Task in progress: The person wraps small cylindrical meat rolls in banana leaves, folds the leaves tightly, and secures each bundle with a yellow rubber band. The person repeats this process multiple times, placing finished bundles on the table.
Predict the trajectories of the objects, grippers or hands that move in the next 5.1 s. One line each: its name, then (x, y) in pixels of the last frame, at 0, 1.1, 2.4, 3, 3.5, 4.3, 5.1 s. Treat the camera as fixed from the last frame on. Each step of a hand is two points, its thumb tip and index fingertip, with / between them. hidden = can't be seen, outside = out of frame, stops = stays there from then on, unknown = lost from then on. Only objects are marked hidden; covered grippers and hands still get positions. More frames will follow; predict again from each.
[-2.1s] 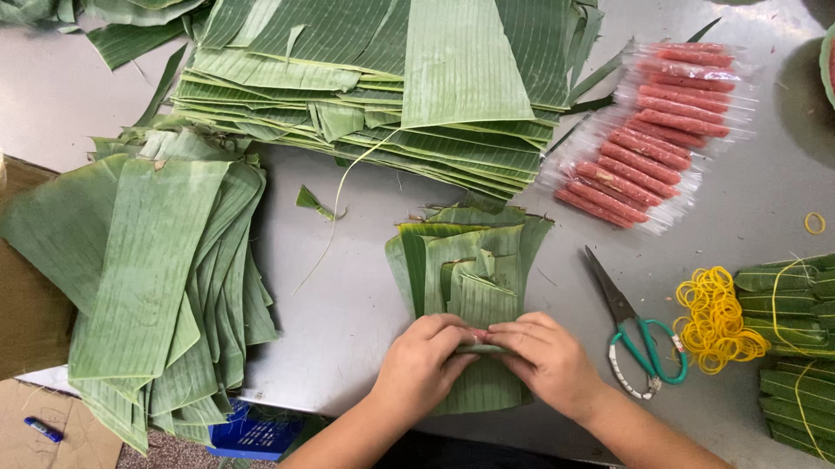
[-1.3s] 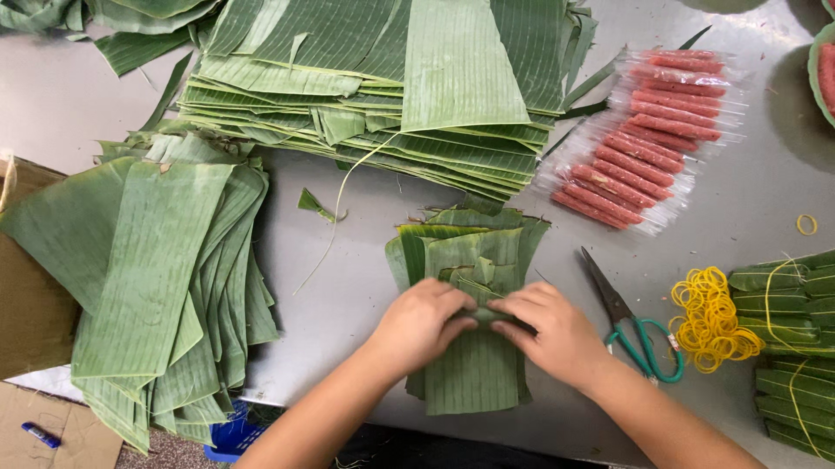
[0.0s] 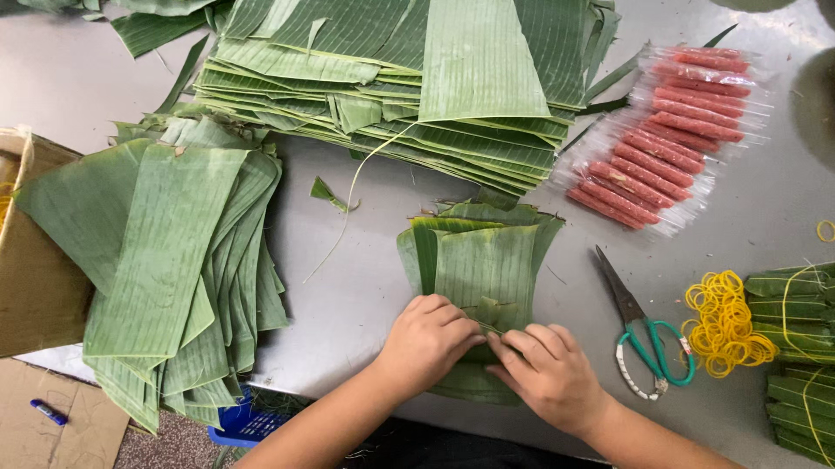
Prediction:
banana leaf wrap / rolled bundle: (484, 300) (484, 269) (483, 332) (490, 358) (508, 371) (533, 391) (528, 399)
left hand: (476, 343)/(475, 332) (476, 303)/(477, 275) (498, 357)/(491, 312) (503, 406)/(495, 318) (480, 398)/(524, 381) (510, 415)/(545, 355) (508, 441)/(522, 341)
right hand: (494, 367)/(489, 336) (495, 309)/(489, 284) (492, 399)/(480, 348) (504, 432)/(494, 354) (493, 403)/(489, 388) (551, 368)/(543, 353) (721, 315)/(727, 318)

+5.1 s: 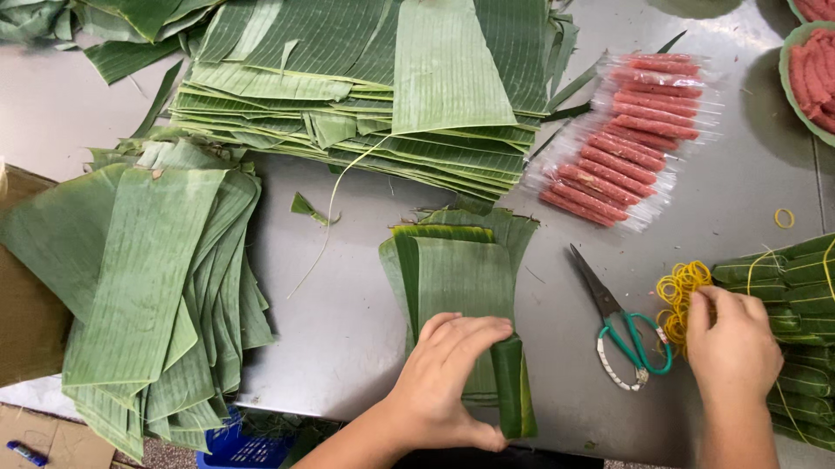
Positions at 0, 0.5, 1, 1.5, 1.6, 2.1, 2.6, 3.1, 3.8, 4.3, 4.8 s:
banana leaf wrap / rolled bundle: (514, 387) (513, 377) (493, 356) (422, 309) (401, 302) (477, 345) (466, 383) (325, 294) (314, 296) stops
pale banana leaf strip: (449, 64) (449, 64) (449, 64) (449, 64) (449, 64) (449, 64) (449, 64) (441, 59) (416, 141) (431, 223) (359, 229)
yellow rubber band: hidden hidden (508, 342) (457, 358) (463, 352) (479, 349) (470, 377) hidden hidden hidden hidden
left hand: (498, 431)/(503, 331) (513, 439)/(500, 320) (490, 404)/(479, 299) (438, 341)/(443, 279) (429, 339)/(394, 265) (494, 387)/(454, 292) (459, 460)/(480, 324) (361, 338)/(328, 268) (400, 245)/(416, 230) (406, 239)/(422, 228) (365, 215)/(384, 207)
right hand: (694, 299)/(700, 301) (623, 320)/(624, 312) (534, 368)/(522, 370) (486, 428)/(480, 397) (550, 456)/(511, 440) (504, 384)/(466, 355) (509, 334)/(472, 342) (424, 151)/(424, 123) (436, 253)/(421, 201) (440, 318)/(436, 265) (635, 198)/(624, 193)

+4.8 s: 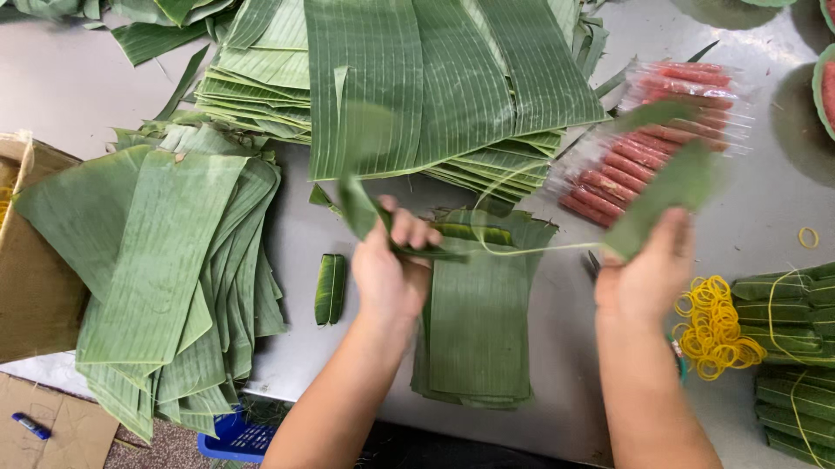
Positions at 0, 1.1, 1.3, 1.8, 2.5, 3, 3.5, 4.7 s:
pale banana leaf strip: (378, 224) (77, 340) (77, 425) (313, 289) (341, 223) (443, 300) (319, 265) (448, 262)
wide split banana leaf: (444, 76) (444, 76) (444, 76) (424, 69) (471, 167) (476, 164) (473, 108) (390, 139)
left hand: (387, 210)/(406, 203) (10, 338)/(32, 328) outside/(5, 370) (327, 283)/(350, 263) (369, 234)/(379, 207) (420, 251)/(438, 242) (243, 247)/(270, 218) (417, 267)/(434, 238)
right hand: (659, 212)/(647, 206) (380, 440)/(372, 414) (381, 309)/(375, 267) (442, 65)/(432, 62) (556, 206)/(527, 193) (558, 210)/(537, 201) (554, 139)/(544, 135) (512, 263)/(513, 263)

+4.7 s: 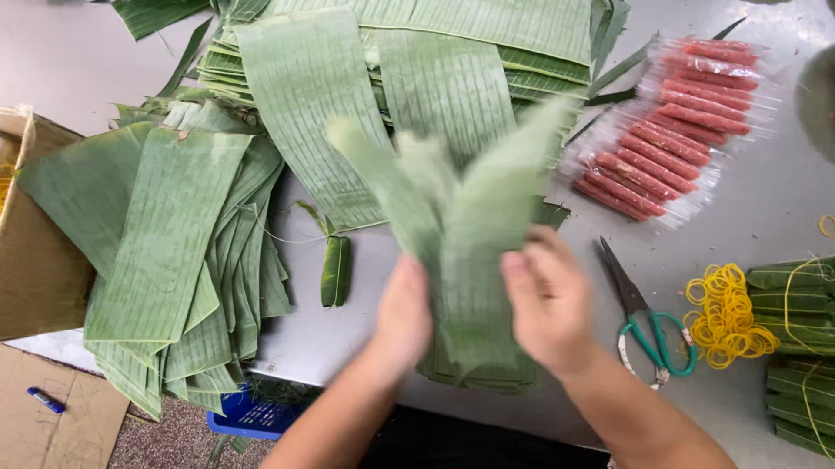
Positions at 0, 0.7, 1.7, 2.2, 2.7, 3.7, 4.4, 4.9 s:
banana leaf wrap / rolled bundle: (485, 370) (485, 370) (485, 370) (485, 370) (519, 269) (517, 264) (516, 289) (513, 286)
pale banana leaf strip: (450, 254) (451, 328) (484, 287) (484, 287) (485, 286) (477, 277) (472, 294) (470, 293)
left hand: (418, 258)/(436, 227) (441, 283)/(455, 283) (456, 306)/(456, 300) (465, 319)/(458, 310) (473, 327)/(470, 308) (460, 376)/(476, 350) (458, 365)/(476, 333) (468, 361)/(473, 343)
right hand: (517, 256)/(518, 255) (466, 398)/(441, 360) (510, 337)/(504, 326) (513, 329)/(527, 333) (503, 336)/(507, 316) (497, 304)/(490, 273) (504, 381)/(489, 305) (505, 367)/(491, 307)

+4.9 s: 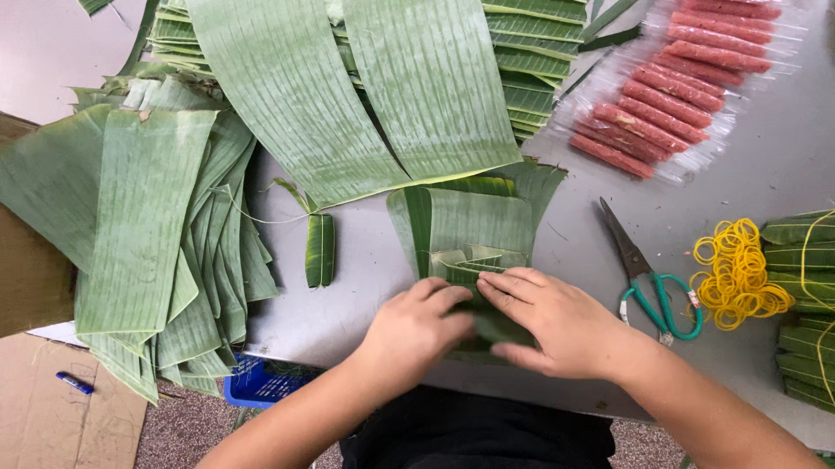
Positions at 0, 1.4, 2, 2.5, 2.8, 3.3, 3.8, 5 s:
banana leaf wrap / rolled bundle: (478, 287) (473, 225) (486, 295) (497, 316) (493, 298) (507, 341) (514, 335) (514, 342)
left hand: (463, 340)/(467, 322) (466, 242)/(468, 214) (486, 311)/(500, 266) (488, 345)/(486, 251) (497, 358)/(492, 259) (484, 346)/(515, 314) (500, 387)/(500, 285) (510, 401)/(502, 282)
right hand: (502, 344)/(486, 283) (490, 254)/(480, 226) (508, 292)/(487, 240) (494, 372)/(493, 284) (496, 351)/(489, 280) (500, 354)/(497, 339) (522, 302)/(513, 273) (719, 254)/(722, 258)

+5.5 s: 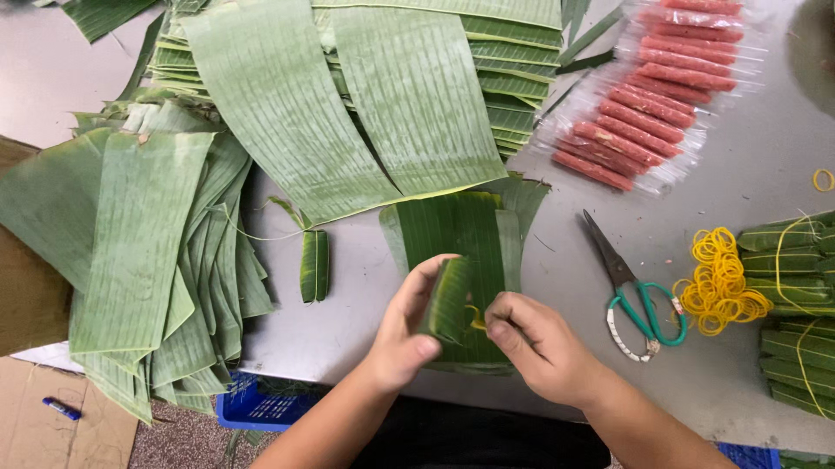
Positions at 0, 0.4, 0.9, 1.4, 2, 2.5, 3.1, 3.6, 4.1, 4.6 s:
banana leaf wrap / rolled bundle: (450, 301) (483, 328) (421, 285) (467, 334) (454, 381) (339, 264) (341, 280) (341, 280) (341, 280) hidden
wide split banana leaf: (350, 107) (350, 107) (350, 107) (350, 107) (350, 107) (350, 107) (350, 107) (350, 107) (349, 113) (418, 182)
dark green banana leaf piece: (453, 254) (453, 254) (453, 254) (453, 254) (453, 254) (453, 254) (458, 272) (480, 287) (446, 287) (453, 336)
yellow rubber band: (479, 323) (485, 288) (445, 330) (490, 319) (475, 375) hidden hidden hidden hidden hidden
yellow rubber band: (472, 314) (451, 308) (451, 308) hidden hidden (473, 299) hidden hidden hidden hidden
left hand: (434, 346)/(456, 262) (469, 374)/(459, 278) (406, 312)/(442, 248) (487, 363)/(428, 288) (439, 445)/(468, 322) (406, 334)/(408, 279) (461, 359)/(455, 320) (441, 309)/(433, 267) (439, 311)/(418, 270) (310, 235)/(369, 217)
right hand: (490, 324)/(494, 332) (525, 275)/(505, 293) (463, 372)/(466, 354) (493, 324)/(461, 285) (486, 331)/(487, 355) (483, 316)/(488, 305) (526, 305)/(519, 272) (485, 358)/(476, 347) (446, 179)/(447, 200) (544, 231)/(535, 245)

